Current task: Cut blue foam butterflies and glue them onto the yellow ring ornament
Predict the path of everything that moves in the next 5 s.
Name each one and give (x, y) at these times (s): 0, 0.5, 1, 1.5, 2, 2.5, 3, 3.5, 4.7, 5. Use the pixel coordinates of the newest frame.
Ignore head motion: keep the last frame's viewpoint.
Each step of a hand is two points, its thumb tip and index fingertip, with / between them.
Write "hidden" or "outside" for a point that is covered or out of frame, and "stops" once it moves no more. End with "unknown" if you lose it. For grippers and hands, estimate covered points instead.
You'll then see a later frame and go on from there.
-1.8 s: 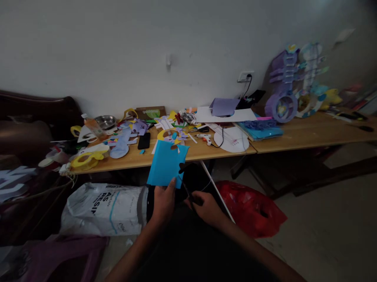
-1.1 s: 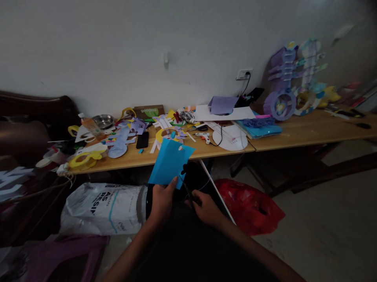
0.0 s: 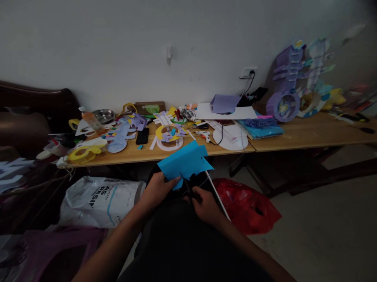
blue foam sheet: (186, 163) (196, 163) (203, 168) (197, 173) (189, 174) (190, 176) (196, 176) (198, 178) (192, 170) (187, 172)
black-handled scissors: (191, 193) (194, 185) (195, 188) (196, 190) (202, 199) (201, 201) (202, 198) (204, 196) (223, 198) (200, 200)
left hand: (181, 179)/(178, 182) (186, 171)/(185, 176) (186, 173)/(181, 179) (185, 167)/(183, 174) (180, 168)/(177, 174) (182, 175)/(183, 178) (186, 179)/(186, 186) (187, 179)/(184, 188) (180, 169)/(176, 171) (185, 177)/(180, 176)
right hand: (190, 200)/(194, 201) (193, 194)/(197, 196) (195, 193)/(191, 189) (192, 193)/(188, 192) (195, 204)/(207, 210) (192, 207)/(203, 212) (198, 204)/(201, 207) (204, 201)/(200, 203) (222, 210)/(228, 208) (196, 212)/(202, 210)

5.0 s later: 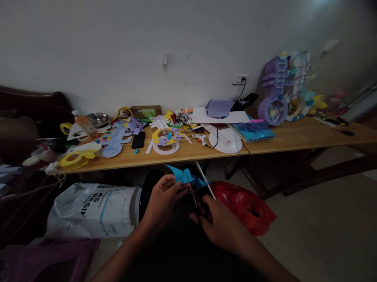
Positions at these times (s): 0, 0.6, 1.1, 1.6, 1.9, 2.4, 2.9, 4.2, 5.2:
blue foam sheet: (185, 175) (186, 167) (189, 201) (178, 197) (186, 203) (181, 198) (183, 201) (187, 188) (179, 164)
black-handled scissors: (198, 204) (199, 205) (212, 215) (212, 214) (211, 213) (209, 212) (210, 209) (217, 199) (195, 204)
left hand: (183, 181)/(178, 180) (183, 180)/(182, 179) (180, 185)/(186, 183) (179, 184)/(182, 178) (178, 180)/(180, 176) (180, 180)/(182, 176) (180, 180)/(181, 176) (176, 177)/(175, 170) (180, 183)/(176, 176)
right hand: (194, 216)/(200, 214) (198, 213)/(202, 212) (212, 224)/(222, 230) (210, 221)/(221, 224) (208, 223)/(223, 221) (206, 220)/(215, 222) (207, 212)/(217, 217) (215, 210)/(220, 211) (195, 210)/(200, 215)

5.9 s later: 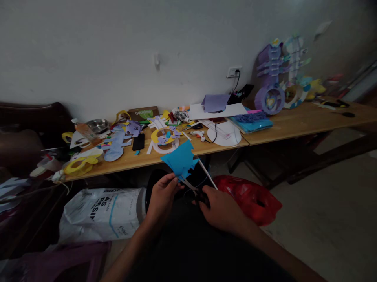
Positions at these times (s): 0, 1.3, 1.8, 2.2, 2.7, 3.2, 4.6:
blue foam sheet: (180, 160) (194, 168) (184, 174) (194, 175) (193, 172) (193, 174) (200, 175)
right hand: (199, 201)/(203, 200) (194, 201)/(198, 206) (195, 200)/(197, 204) (190, 205)/(194, 207) (190, 201)/(194, 205) (195, 203)/(197, 204) (201, 197)/(201, 198)

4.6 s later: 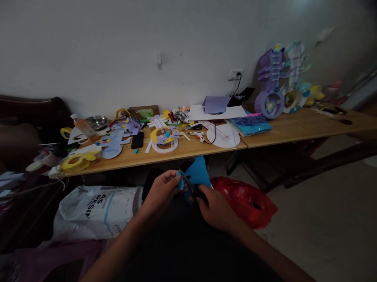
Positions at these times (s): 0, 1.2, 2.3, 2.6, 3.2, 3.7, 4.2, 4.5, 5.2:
blue foam sheet: (197, 175) (187, 177) (182, 184) (192, 175) (211, 159) stops
black-handled scissors: (195, 191) (197, 190) (197, 184) (196, 174) (195, 156) (191, 149) (188, 143) (185, 141) (186, 141)
blue foam butterfly: hidden hidden (159, 166) (164, 156) (172, 152) (163, 155) (168, 153) (173, 157) (170, 159)
left hand: (183, 175)/(181, 178) (183, 178)/(182, 181) (160, 161)/(160, 158) (164, 151)/(165, 147) (170, 140)/(171, 146) (162, 141)/(161, 151) (164, 139)/(166, 150) (170, 144)/(169, 151) (163, 152)/(162, 154)
right hand: (197, 198)/(198, 198) (201, 197)/(201, 199) (198, 184)/(194, 182) unknown

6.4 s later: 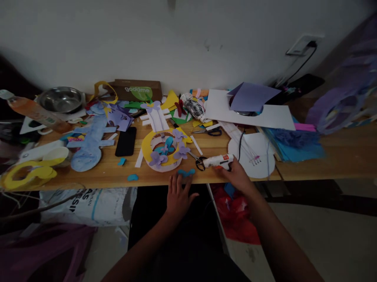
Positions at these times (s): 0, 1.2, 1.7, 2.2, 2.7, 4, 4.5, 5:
white hot glue gun: (220, 161) (206, 169) (205, 169) (205, 170) (205, 170) (226, 150) (222, 149) (221, 149)
left hand: (196, 194)/(190, 176) (195, 193)/(194, 177) (191, 190)/(194, 176) (188, 189)/(193, 176) (187, 190)/(192, 177) (185, 191)/(191, 177) (170, 196)/(179, 189) (114, 175)/(106, 169)
right hand: (218, 166)/(220, 158) (205, 175)/(203, 172) (205, 175)/(204, 171) (205, 175)/(204, 173) (205, 175)/(204, 173) (222, 160)/(222, 159) (228, 154)/(228, 153) (226, 187)/(224, 181)

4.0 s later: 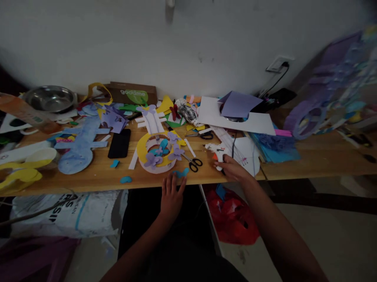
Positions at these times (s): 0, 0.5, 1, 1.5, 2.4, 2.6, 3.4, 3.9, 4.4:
blue foam butterfly: (126, 180) (126, 180) (126, 180) (148, 181) (182, 183) (182, 176) stops
left hand: (180, 192)/(186, 178) (165, 197)/(174, 189) (107, 176)/(99, 171) (131, 187)/(136, 180) (179, 187)/(181, 185) (175, 185)/(178, 177) (172, 186)/(178, 176) stops
right hand: (214, 161)/(214, 160) (219, 155)/(219, 155) (218, 185)/(216, 179) (168, 209)/(167, 202) (187, 184)/(186, 185) (187, 177)/(187, 178) (184, 174)/(183, 175) (184, 174)/(184, 174) (187, 182)/(180, 175)

